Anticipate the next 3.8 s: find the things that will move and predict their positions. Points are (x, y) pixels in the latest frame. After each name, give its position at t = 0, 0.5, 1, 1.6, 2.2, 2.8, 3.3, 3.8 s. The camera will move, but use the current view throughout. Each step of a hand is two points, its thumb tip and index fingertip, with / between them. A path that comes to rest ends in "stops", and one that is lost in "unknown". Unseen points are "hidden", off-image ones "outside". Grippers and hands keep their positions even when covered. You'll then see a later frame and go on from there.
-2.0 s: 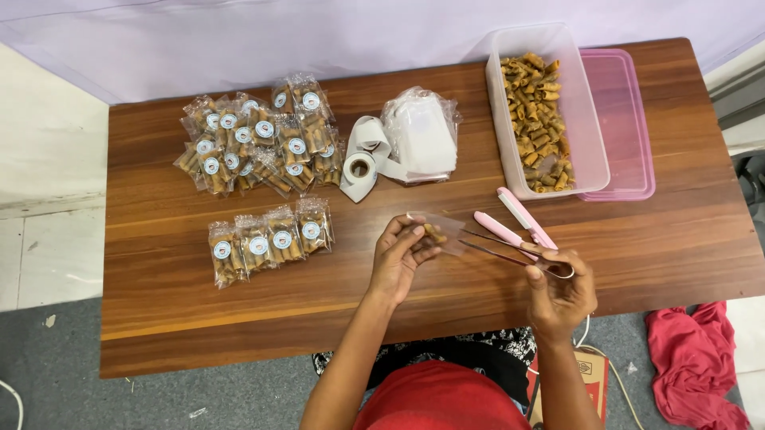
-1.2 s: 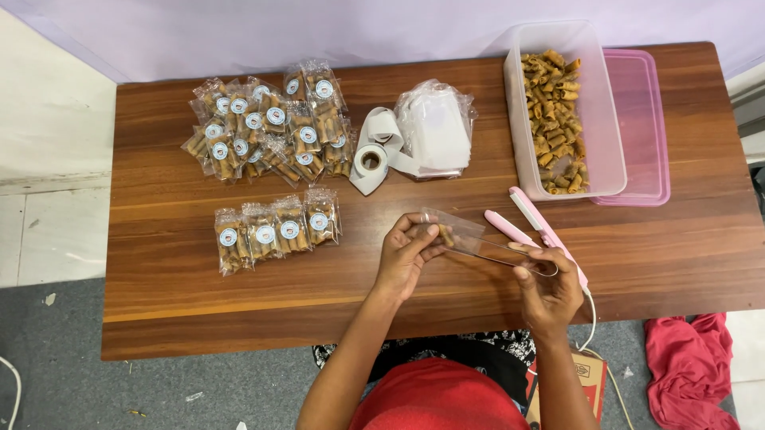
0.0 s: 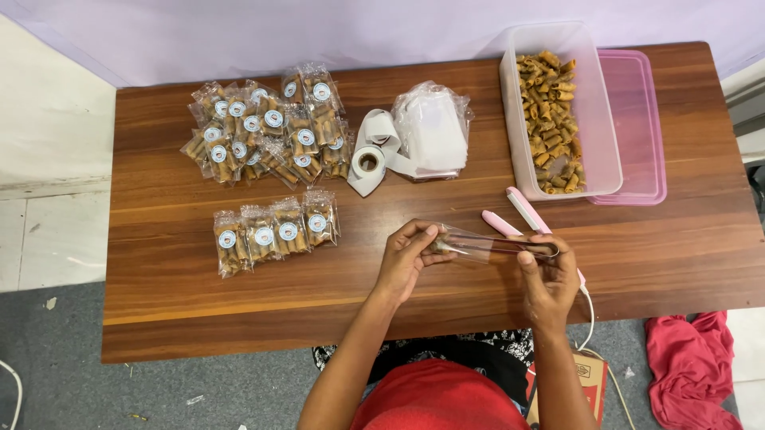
metal tongs: (502, 245) (493, 244) (509, 221) (573, 201) (642, 148) (629, 169) (622, 166) (613, 177)
small clear unlabeled snack bag: (458, 244) (454, 237) (448, 215) (452, 200) (455, 209) stops
left hand: (433, 230)/(438, 229) (429, 225)/(437, 223) (426, 204)/(436, 202) (429, 185)/(439, 182) (432, 188)/(445, 185) stops
right hand: (521, 254)/(534, 243) (516, 252)/(530, 239) (529, 229)/(543, 214) (588, 216)/(613, 201) (630, 157)/(657, 146) (624, 175)/(658, 163) (616, 176)/(650, 165) (616, 182)/(645, 171)

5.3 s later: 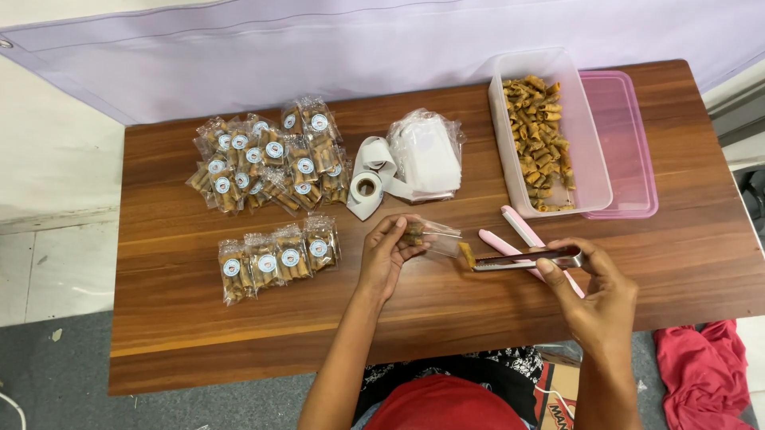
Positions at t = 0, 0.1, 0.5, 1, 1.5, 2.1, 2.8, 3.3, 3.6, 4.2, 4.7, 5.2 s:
metal tongs: (527, 259) (524, 260) (521, 261) (499, 237) (492, 225) (489, 229) (492, 232) (481, 232) (485, 230) (483, 228) (463, 229) (471, 224)
golden rolled snack piece: (467, 254) (466, 254) (463, 256) (441, 233) (429, 217) (431, 217) (434, 219) (423, 223) (421, 220) (424, 219) hidden hidden
left hand: (407, 221)/(418, 219) (405, 222)/(417, 220) (403, 220)/(416, 220) (412, 221)/(421, 220) (411, 213)/(417, 212) (422, 218)/(422, 212) (425, 224)/(423, 212) (410, 216)/(424, 212) (410, 217)/(424, 212) (415, 219)/(420, 216) (408, 217)/(416, 213) (407, 214)/(415, 212)
right hand: (543, 263)/(554, 246) (539, 264)/(551, 247) (535, 264)/(545, 248) (515, 239)/(529, 228) (501, 221)/(518, 212) (508, 233)/(524, 227) (518, 241)/(532, 236) (501, 234)/(514, 226) (505, 231)/(520, 225) (507, 232)/(519, 225) (485, 230)/(501, 215) (479, 224)/(496, 210)

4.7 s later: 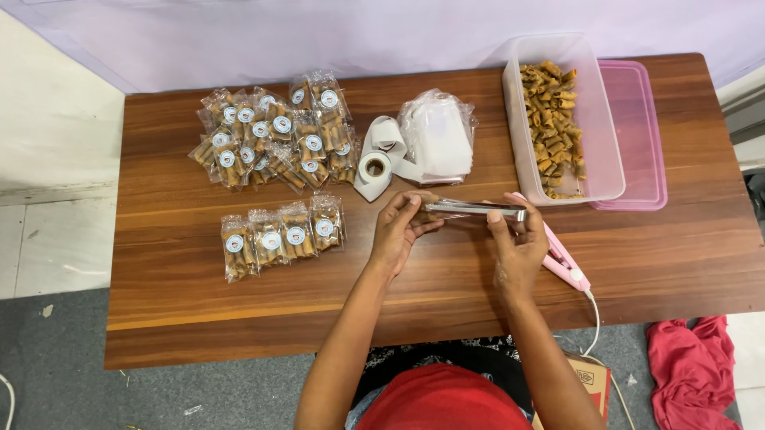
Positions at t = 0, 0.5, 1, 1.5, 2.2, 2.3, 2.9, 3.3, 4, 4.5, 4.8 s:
metal tongs: (475, 209) (482, 205) (485, 210) (492, 207) (493, 206) (495, 206) (496, 207) (496, 210) (494, 208) (545, 206) (602, 198)
small clear unlabeled snack bag: (439, 210) (440, 208) (446, 214) (453, 211) (447, 206) (447, 206) (442, 202) (445, 205) (444, 207) (459, 210) (492, 195)
left hand: (418, 196)/(426, 193) (417, 194)/(424, 192) (423, 199)/(429, 200) (442, 215)/(437, 195) (438, 211)/(435, 196) (437, 210)/(433, 196) (431, 208)/(426, 191) (435, 210)/(429, 192) (428, 204)/(430, 192) (438, 205)/(442, 196) (470, 193)/(476, 186)
right hand: (497, 211)/(514, 196) (491, 204)/(509, 192) (494, 215)/(515, 208) (503, 202)/(515, 203) (503, 203)/(517, 198) (507, 201)/(521, 196) (503, 205)/(521, 199) (502, 205)/(519, 199) (503, 205)/(523, 199) (547, 205)/(567, 195) (610, 206)/(642, 196)

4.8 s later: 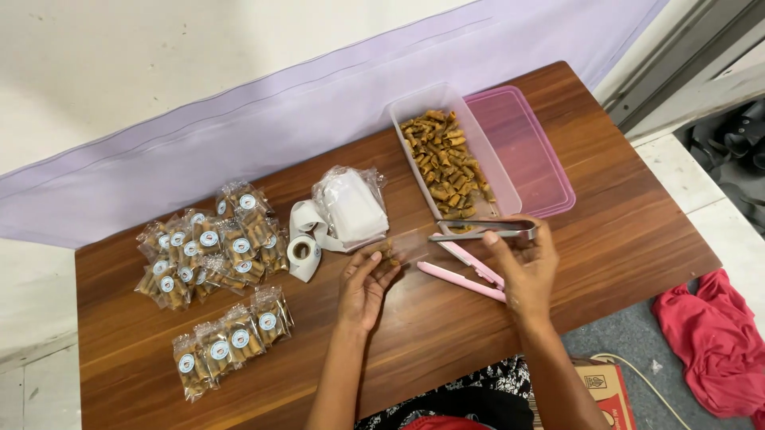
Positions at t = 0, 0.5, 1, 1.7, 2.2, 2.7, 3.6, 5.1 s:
metal tongs: (482, 229) (508, 203) (497, 188) (503, 187) (520, 200) (445, 259) (421, 254) (411, 270)
small clear unlabeled snack bag: (398, 250) (396, 263) (395, 265) (395, 263) (391, 264) (360, 276) stops
golden rolled snack piece: hidden hidden hidden hidden hidden (394, 273) (378, 274) (366, 282)
left hand: (378, 255)/(382, 246) (379, 267)/(384, 256) (379, 268)/(386, 256) (378, 268)/(384, 256) (375, 270)/(379, 258) (334, 277)/(346, 267) stops
right hand: (489, 235)/(514, 218) (499, 208)/(524, 199) (495, 195)/(508, 185) (505, 196)/(521, 186) (523, 197)/(544, 193) (450, 258)/(463, 244) (424, 249)/(435, 236) (418, 272)/(434, 259)

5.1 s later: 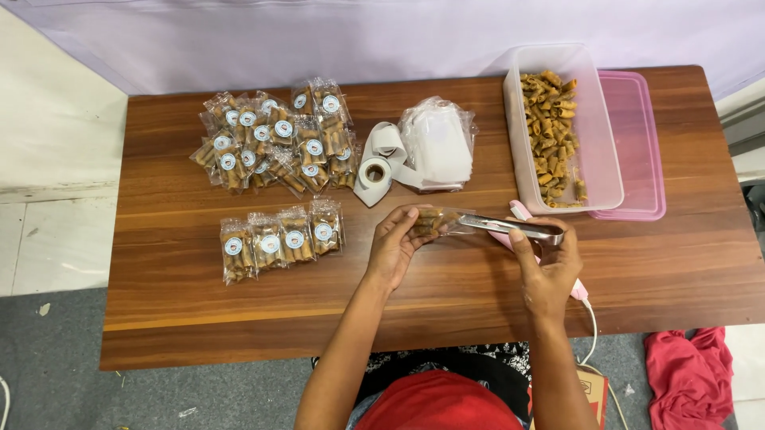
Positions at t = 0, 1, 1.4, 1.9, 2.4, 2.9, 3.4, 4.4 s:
metal tongs: (510, 227) (521, 222) (519, 229) (514, 222) (499, 220) (496, 213) (513, 215) (502, 223)
left hand: (417, 210)/(429, 204) (416, 209)/(426, 202) (416, 211)/(425, 203) (419, 212)/(428, 205) (424, 212)/(431, 204) (427, 215)/(433, 210) (442, 235)/(430, 211) (445, 238)/(434, 212)
right hand: (518, 231)/(540, 223) (517, 206)/(532, 202) (526, 227)/(545, 221) (502, 212)/(524, 210) (506, 210)/(519, 210) (489, 212)/(506, 203) (512, 210)/(532, 202) (496, 215)/(517, 211)

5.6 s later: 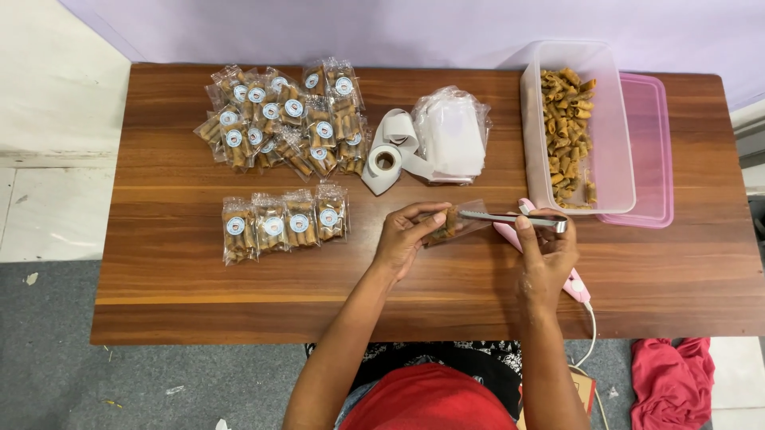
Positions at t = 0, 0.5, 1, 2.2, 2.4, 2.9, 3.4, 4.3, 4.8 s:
metal tongs: (512, 220) (504, 221) (502, 216) (506, 222) (503, 220) (502, 221) (499, 222) (520, 226) (552, 229)
golden rolled snack piece: (452, 220) (451, 229) (452, 240) (450, 232) (450, 232) (452, 230) hidden hidden hidden
right hand: (510, 212)/(531, 209) (513, 218)/(529, 211) (501, 215)/(516, 199) (515, 220)/(533, 212) (510, 218)/(528, 212) (512, 218)/(528, 213) (511, 216)/(523, 212) (531, 225)/(550, 219) (548, 224)/(567, 212)

